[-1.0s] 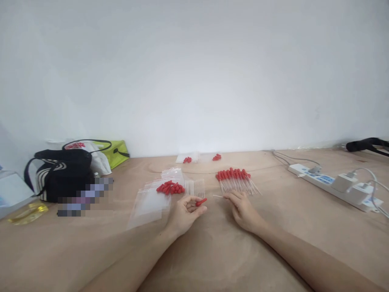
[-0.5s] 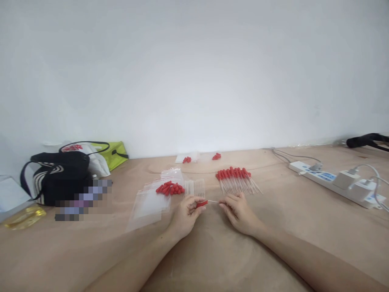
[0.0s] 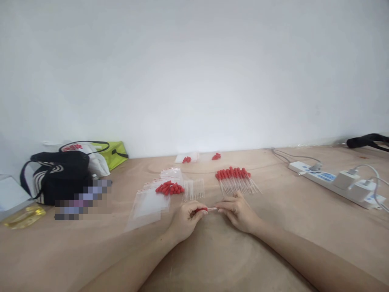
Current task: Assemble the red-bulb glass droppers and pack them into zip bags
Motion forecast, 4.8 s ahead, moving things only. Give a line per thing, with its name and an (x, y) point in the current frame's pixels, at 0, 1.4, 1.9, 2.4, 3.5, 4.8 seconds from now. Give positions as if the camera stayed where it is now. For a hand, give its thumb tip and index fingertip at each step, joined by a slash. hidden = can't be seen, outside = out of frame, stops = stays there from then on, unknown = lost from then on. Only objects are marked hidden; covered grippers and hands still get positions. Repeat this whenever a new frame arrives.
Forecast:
clear glass dropper tube: (213, 209) (231, 183) hidden hidden hidden hidden
red rubber bulb: hidden hidden hidden hidden (188, 189) (201, 206)
clear glass dropper tube: hidden hidden hidden hidden (204, 184) (213, 206)
left hand: (206, 210)/(208, 214) (204, 217)/(206, 213) (205, 218)/(207, 219) (204, 216)/(206, 217) (184, 192)/(184, 193) (203, 207)/(204, 208)
right hand: (220, 209)/(214, 211) (232, 182)/(230, 180) (229, 179)/(230, 179) (229, 179)/(230, 178) (207, 185)/(210, 188) (221, 208)/(215, 210)

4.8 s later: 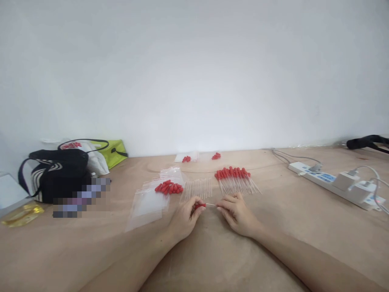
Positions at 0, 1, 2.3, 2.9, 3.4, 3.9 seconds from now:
red rubber bulb: (201, 205) (202, 220) (220, 173) hidden hidden hidden
clear glass dropper tube: (212, 205) (213, 216) (223, 180) hidden hidden hidden
red rubber bulb: hidden hidden hidden hidden (177, 184) (207, 216)
clear glass dropper tube: hidden hidden hidden hidden (209, 181) (222, 195)
left hand: (203, 206)/(204, 208) (208, 222)/(211, 224) (202, 211)/(205, 209) (172, 187)/(168, 187) (175, 187)/(173, 189) (202, 218)/(204, 212)
right hand: (221, 208)/(215, 210) (218, 216)/(216, 222) (221, 178)/(222, 179) (213, 186)/(216, 190) (213, 184)/(214, 187) (232, 201)/(225, 201)

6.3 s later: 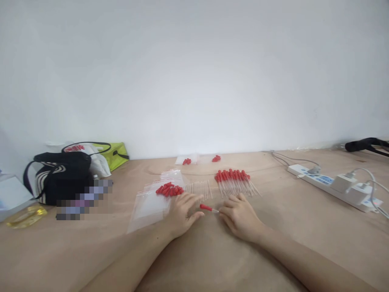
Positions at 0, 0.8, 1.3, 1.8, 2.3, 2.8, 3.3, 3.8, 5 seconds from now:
red rubber bulb: (205, 208) (210, 179) stops
clear glass dropper tube: (216, 211) (213, 188) (214, 189) stops
red rubber bulb: hidden hidden (171, 190) (204, 210) (203, 212) (204, 208) (207, 214) (205, 217) (213, 177)
clear glass dropper tube: hidden hidden hidden (223, 191) (223, 199) (216, 207) (216, 214) (216, 216) (217, 184)
left hand: (202, 212)/(203, 198) (179, 191)/(178, 190) (175, 190)/(172, 193) (198, 212)/(199, 212) (207, 214)/(207, 216) (205, 210)/(209, 209) (208, 214)/(212, 218) (209, 218)/(211, 221) (202, 214)/(205, 206)
right hand: (222, 213)/(223, 218) (215, 185)/(216, 186) (211, 187)/(212, 191) (228, 194)/(228, 197) (231, 203)/(226, 205) (225, 210)/(220, 214) (225, 213)/(216, 213) (226, 215)/(221, 220) (216, 182)/(218, 184)

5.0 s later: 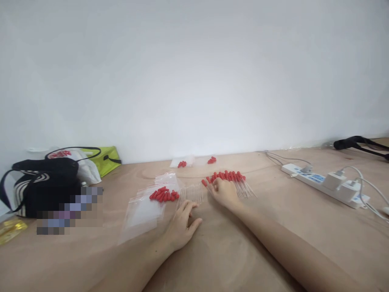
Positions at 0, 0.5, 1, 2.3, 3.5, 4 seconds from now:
red rubber bulb: hidden hidden (160, 192) (199, 211) (200, 219) (197, 224)
clear glass dropper tube: hidden hidden hidden (218, 198) (208, 217) (208, 221)
left hand: (198, 219)/(201, 210) (198, 217)/(198, 215) (167, 191)/(166, 193) (193, 218)/(200, 217) (200, 218)/(206, 221) (202, 223)/(203, 225)
right hand: (212, 185)/(214, 186) (211, 189)/(213, 188) (204, 190)/(207, 194) (225, 203)/(221, 202) (217, 216)/(207, 216) (216, 219)/(214, 227)

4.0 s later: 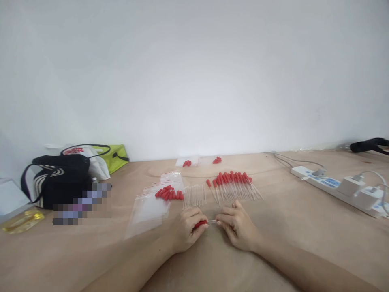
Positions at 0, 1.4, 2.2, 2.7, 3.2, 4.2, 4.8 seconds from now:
red rubber bulb: (201, 223) (215, 181) hidden hidden hidden hidden hidden
clear glass dropper tube: (213, 221) (218, 188) hidden hidden hidden hidden hidden
red rubber bulb: hidden hidden hidden (179, 191) (195, 200) (201, 222) (200, 225)
clear glass dropper tube: hidden hidden hidden (214, 189) (216, 201) (213, 220) (212, 223)
left hand: (206, 223)/(207, 225) (192, 208)/(184, 213) (180, 198)/(179, 194) (178, 195)/(181, 192) (195, 203)/(192, 202) (206, 223)/(209, 226) (207, 227)/(209, 229)
right hand: (220, 220)/(218, 228) (218, 186)/(219, 185) (206, 192)/(207, 194) (215, 189)/(214, 191) (227, 205)/(221, 205) (221, 217)/(215, 220) (220, 222)/(218, 229)

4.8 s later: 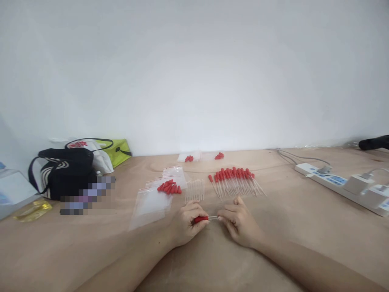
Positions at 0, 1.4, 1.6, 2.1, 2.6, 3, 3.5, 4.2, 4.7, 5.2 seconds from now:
red rubber bulb: (202, 219) (214, 177) hidden hidden hidden hidden hidden hidden hidden hidden
clear glass dropper tube: (213, 217) (216, 184) hidden hidden hidden hidden hidden hidden hidden hidden
red rubber bulb: hidden hidden hidden (173, 185) (200, 205) (200, 209) (203, 205) (207, 213) (205, 216) (204, 207)
clear glass dropper tube: hidden hidden hidden hidden (210, 180) (229, 192) (216, 204) (215, 212) (214, 215) (210, 208)
left hand: (208, 221)/(211, 223) (180, 193)/(179, 187) (178, 192)/(178, 190) (180, 191)/(178, 191) (197, 208)/(198, 208) (204, 210)/(203, 213) (204, 206)/(206, 209) (208, 213)/(212, 219) (209, 217)/(211, 220) (203, 208)/(208, 208)
right hand: (221, 217)/(220, 223) (215, 183)/(217, 182) (208, 185)/(210, 189) (202, 186)/(206, 187) (212, 183)/(212, 188) (236, 195)/(231, 194) (225, 208)/(218, 208) (224, 210)/(216, 213) (220, 212)/(216, 221) (214, 212)/(212, 215)

